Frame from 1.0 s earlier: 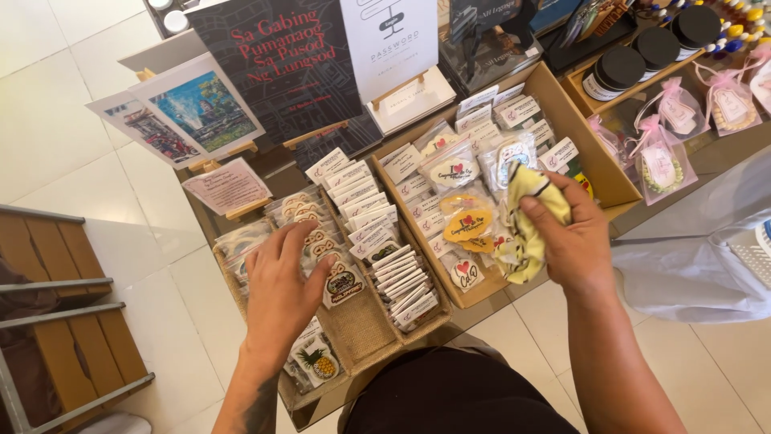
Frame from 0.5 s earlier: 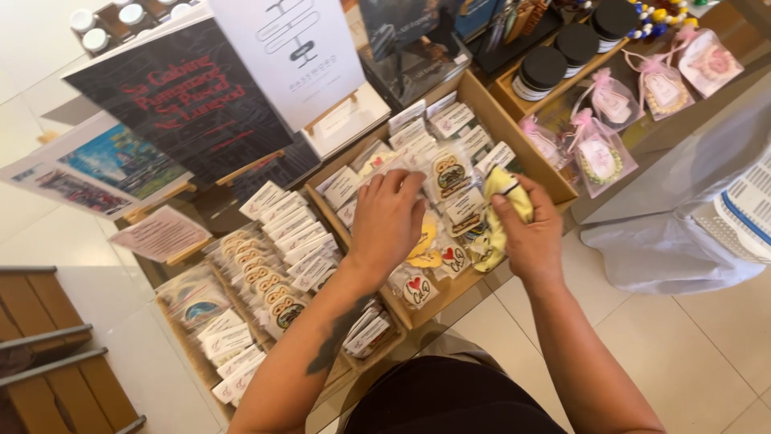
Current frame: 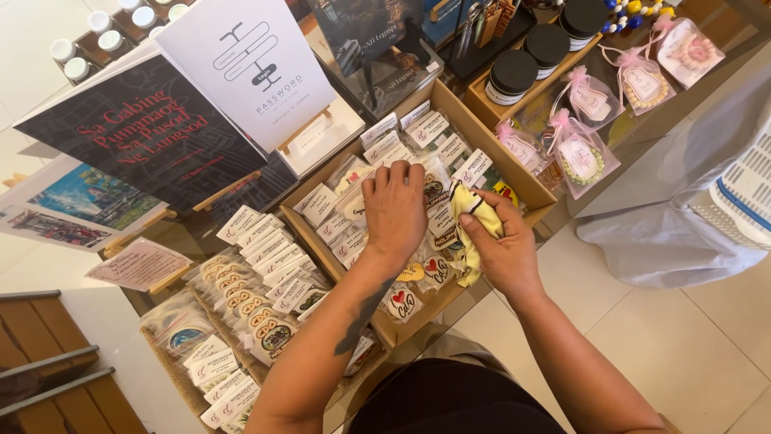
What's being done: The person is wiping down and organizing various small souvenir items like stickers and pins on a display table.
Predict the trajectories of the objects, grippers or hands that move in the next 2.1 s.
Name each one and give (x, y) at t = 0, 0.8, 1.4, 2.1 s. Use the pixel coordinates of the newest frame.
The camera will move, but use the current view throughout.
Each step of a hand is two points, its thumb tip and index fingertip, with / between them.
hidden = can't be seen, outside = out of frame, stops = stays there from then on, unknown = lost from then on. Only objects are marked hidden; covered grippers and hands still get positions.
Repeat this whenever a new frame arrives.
yellow cloth with dark stripes: (473, 227) (472, 226) (432, 222) (374, 242)
illustrated souvenir sticker in clear packet: (432, 182) (430, 182) (410, 218) (348, 247)
left hand: (414, 193)/(417, 177) (426, 209)/(425, 197) (406, 226)/(401, 213) (333, 264)/(327, 248)
right hand: (463, 219)/(470, 196) (463, 215)/(471, 193) (426, 241)/(426, 211) (377, 266)/(363, 232)

